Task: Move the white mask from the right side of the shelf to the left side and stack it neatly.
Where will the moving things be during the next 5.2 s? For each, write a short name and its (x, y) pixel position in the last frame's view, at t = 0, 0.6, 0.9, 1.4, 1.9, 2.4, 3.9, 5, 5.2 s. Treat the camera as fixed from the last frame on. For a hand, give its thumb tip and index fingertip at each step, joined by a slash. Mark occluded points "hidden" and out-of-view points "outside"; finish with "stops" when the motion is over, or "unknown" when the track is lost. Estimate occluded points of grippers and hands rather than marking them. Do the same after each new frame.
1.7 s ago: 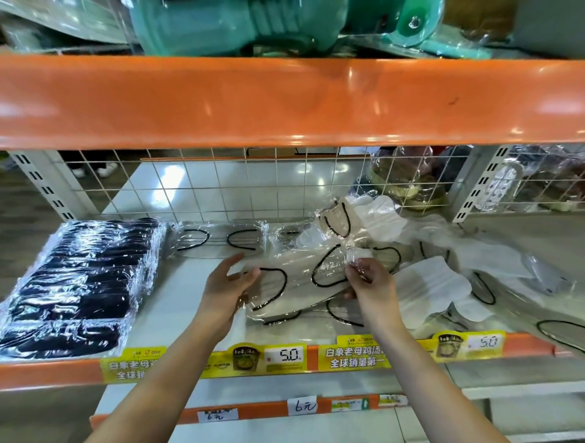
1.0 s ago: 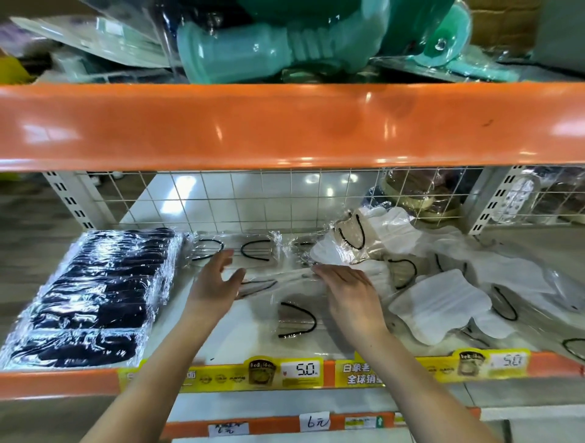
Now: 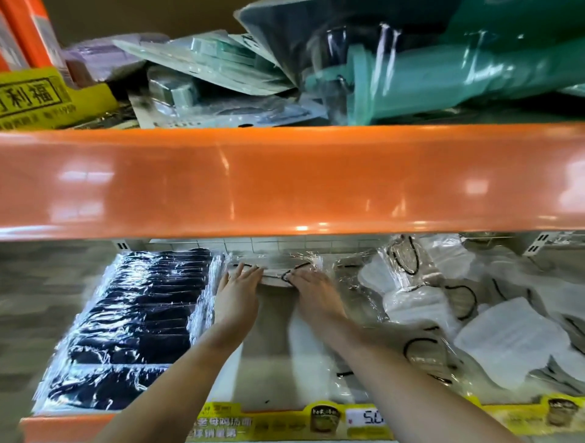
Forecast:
wrapped pleated mask with black ear loops: (379, 356) (379, 356) (379, 356) (379, 356) (379, 356) (386, 360) (331, 305) (275, 272) (274, 272)
left hand: (246, 284)/(260, 257) (251, 287)/(259, 259) (281, 294)/(274, 278) (359, 331)/(356, 309) (373, 360)/(347, 346) (349, 342)/(333, 316) (297, 320)/(308, 310) (249, 290)/(258, 260) (269, 289)/(258, 265)
right hand: (304, 291)/(285, 265) (290, 291)/(289, 269) (294, 289)/(291, 272) (374, 336)/(369, 329) (383, 365)/(386, 339) (378, 345)/(385, 322) (371, 308)/(358, 293) (295, 288)/(288, 275) (286, 287)/(287, 270)

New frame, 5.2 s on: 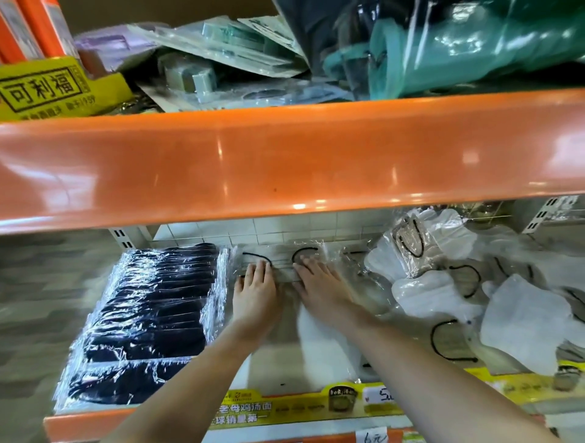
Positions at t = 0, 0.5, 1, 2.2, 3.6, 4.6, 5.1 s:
wrapped pleated mask with black ear loops: (411, 343) (411, 343) (414, 354) (375, 327) (302, 263) (283, 265) (283, 265)
left hand: (278, 280)/(265, 256) (359, 315)/(353, 304) (389, 330)/(368, 300) (310, 308)/(314, 306) (270, 275)/(282, 267) (296, 274)/(276, 257) (366, 307)/(361, 289)
right hand: (295, 276)/(294, 260) (364, 305)/(354, 300) (392, 340)/(383, 317) (422, 311)/(417, 294) (336, 274)/(325, 268) (308, 279)/(302, 264) (381, 306)/(368, 296)

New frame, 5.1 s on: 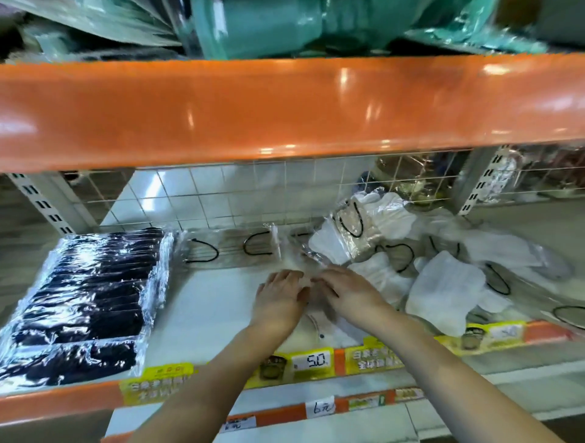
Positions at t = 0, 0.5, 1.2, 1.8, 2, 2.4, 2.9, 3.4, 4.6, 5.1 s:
wrapped pleated mask with black ear loops: hidden hidden (333, 299) (350, 265) (348, 275) (315, 279) (266, 257) (243, 242) (234, 248) (234, 248)
left hand: (305, 283)/(303, 268) (325, 300)/(325, 290) (291, 274)/(305, 281) (322, 279)/(318, 277) (301, 284)/(298, 279) (265, 282)/(246, 262) (236, 273)/(249, 265) (217, 254)/(223, 252) (248, 269)/(249, 255) (328, 292)/(323, 278)
right hand: (319, 282)/(310, 274) (334, 308)/(326, 285) (342, 282)/(339, 280) (370, 249)/(353, 241) (389, 252)/(367, 251) (359, 269)/(356, 262) (298, 251)/(311, 237) (284, 267)/(269, 249) (273, 258)/(269, 247) (338, 305)/(335, 291)

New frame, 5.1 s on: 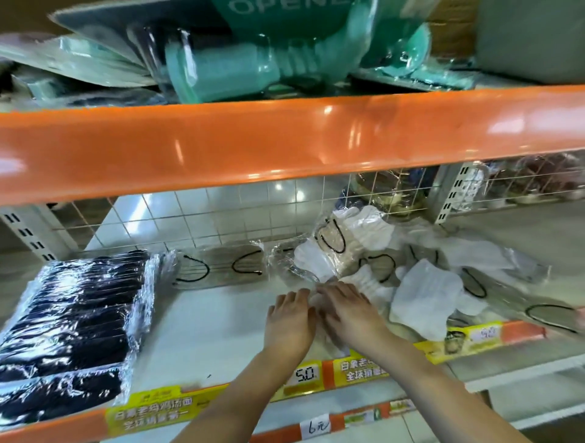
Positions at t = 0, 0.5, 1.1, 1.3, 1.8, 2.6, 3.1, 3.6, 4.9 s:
wrapped white butterfly-shaped mask: (367, 289) (360, 290) (345, 288) (341, 290) (316, 293) (399, 289) (413, 273) (424, 272) (424, 272)
wrapped pleated mask with black ear loops: (336, 242) (336, 242) (336, 242) (336, 242) (336, 242) (336, 242) (344, 246) (313, 214) (326, 320)
wrapped pleated mask with black ear loops: hidden hidden hidden hidden hidden hidden hidden (350, 238) (324, 269)
left hand: (313, 304)/(308, 290) (311, 302)/(319, 294) (314, 290)/(306, 290) (314, 292)/(313, 300) (278, 305)/(283, 306) (338, 270)/(333, 254) (356, 248)/(349, 255) (326, 219)/(323, 240) (316, 271)/(315, 278)
right hand: (323, 316)/(320, 302) (311, 335)/(321, 308) (378, 264)/(375, 269) (374, 265)/(374, 261) (379, 299)/(371, 272) (435, 311)/(417, 291) (391, 279)/(410, 261) (395, 270)/(407, 254) (352, 277)/(349, 281)

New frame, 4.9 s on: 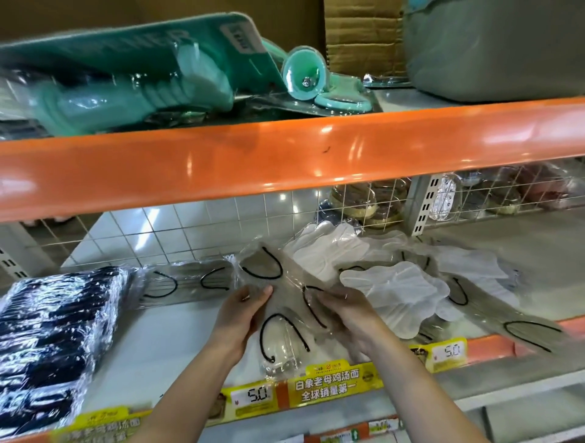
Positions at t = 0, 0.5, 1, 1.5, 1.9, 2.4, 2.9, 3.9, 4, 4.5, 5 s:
wrapped pleated mask with black ear loops: (282, 338) (249, 316) (241, 334) (214, 288) (187, 288) (182, 283) (181, 278) stops
wrapped pleated mask with black ear loops: (288, 285) (306, 293) (299, 296) (299, 296) (299, 296) (299, 296) (299, 296) (299, 296) (299, 296) (298, 303) (258, 307)
left hand: (271, 288)/(270, 295) (229, 310)/(230, 309) (224, 304)/(217, 286) (163, 325)/(190, 307) (158, 298)/(185, 287) (163, 320)/(174, 297) (172, 301)/(167, 281) (284, 317)/(289, 314) (293, 319)/(294, 325) (281, 314)/(277, 296) (240, 299)/(244, 301)
right hand: (311, 293)/(311, 297) (327, 305)/(339, 290) (250, 308)/(253, 321) (237, 289)/(244, 273) (227, 306)/(213, 289) (215, 292)/(198, 276) (216, 286)/(228, 275) (299, 290)/(315, 271) (302, 296)/(319, 273) (312, 285)/(313, 295) (303, 304)/(282, 279)

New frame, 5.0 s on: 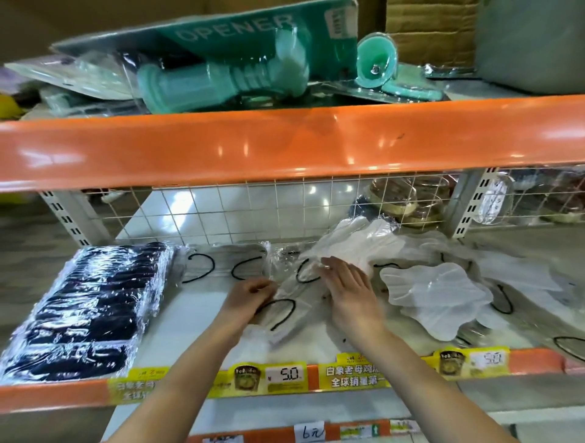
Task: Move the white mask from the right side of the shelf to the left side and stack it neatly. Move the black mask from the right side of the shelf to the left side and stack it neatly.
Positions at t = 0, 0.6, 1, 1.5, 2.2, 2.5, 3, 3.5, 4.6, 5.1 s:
wrapped pleated mask with black ear loops: (294, 292) (240, 275) (228, 277) (218, 282) (217, 275) stops
wrapped pleated mask with black ear loops: hidden (335, 298) (335, 298) (335, 298) (335, 298) (335, 298) (335, 298) (335, 298) (292, 274) (242, 280)
left hand: (277, 283)/(281, 285) (224, 270)/(225, 266) (200, 295)/(227, 279) (229, 303)/(226, 286) (212, 320)/(231, 284) (218, 296)/(232, 294) (242, 296)/(242, 281) (320, 310)/(325, 297) (281, 274)/(307, 298) (239, 274)/(248, 274)
right hand: (338, 294)/(319, 267) (268, 296)/(262, 280) (246, 296)/(240, 283) (229, 286)/(257, 271) (262, 271)/(267, 252) (237, 279)/(242, 258) (248, 293)/(244, 274) (338, 320)/(347, 304) (306, 285)/(300, 271) (301, 313)/(281, 296)

